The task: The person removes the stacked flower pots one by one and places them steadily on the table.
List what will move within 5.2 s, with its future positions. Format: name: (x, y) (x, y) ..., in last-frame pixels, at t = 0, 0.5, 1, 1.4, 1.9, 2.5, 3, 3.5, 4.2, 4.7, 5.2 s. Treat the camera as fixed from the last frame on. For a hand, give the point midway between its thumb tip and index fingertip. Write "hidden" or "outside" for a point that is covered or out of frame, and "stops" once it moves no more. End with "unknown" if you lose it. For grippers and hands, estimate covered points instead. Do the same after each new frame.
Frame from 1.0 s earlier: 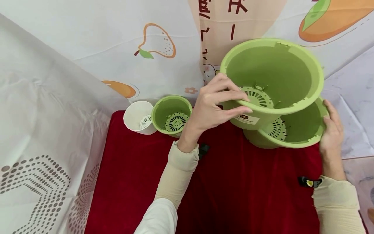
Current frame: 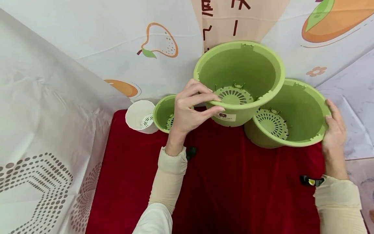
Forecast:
medium green plastic flower pot: hidden (230, 86) (226, 90) (224, 93) (222, 97) (220, 103) (221, 107) (220, 109) (218, 112) stops

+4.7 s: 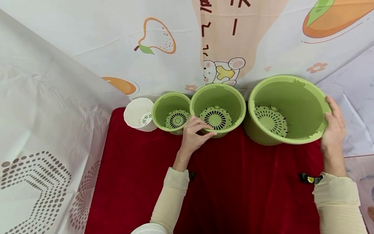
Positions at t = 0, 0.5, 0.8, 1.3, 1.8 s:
left hand: (214, 132) (215, 133) (215, 132) (216, 131) (206, 132)

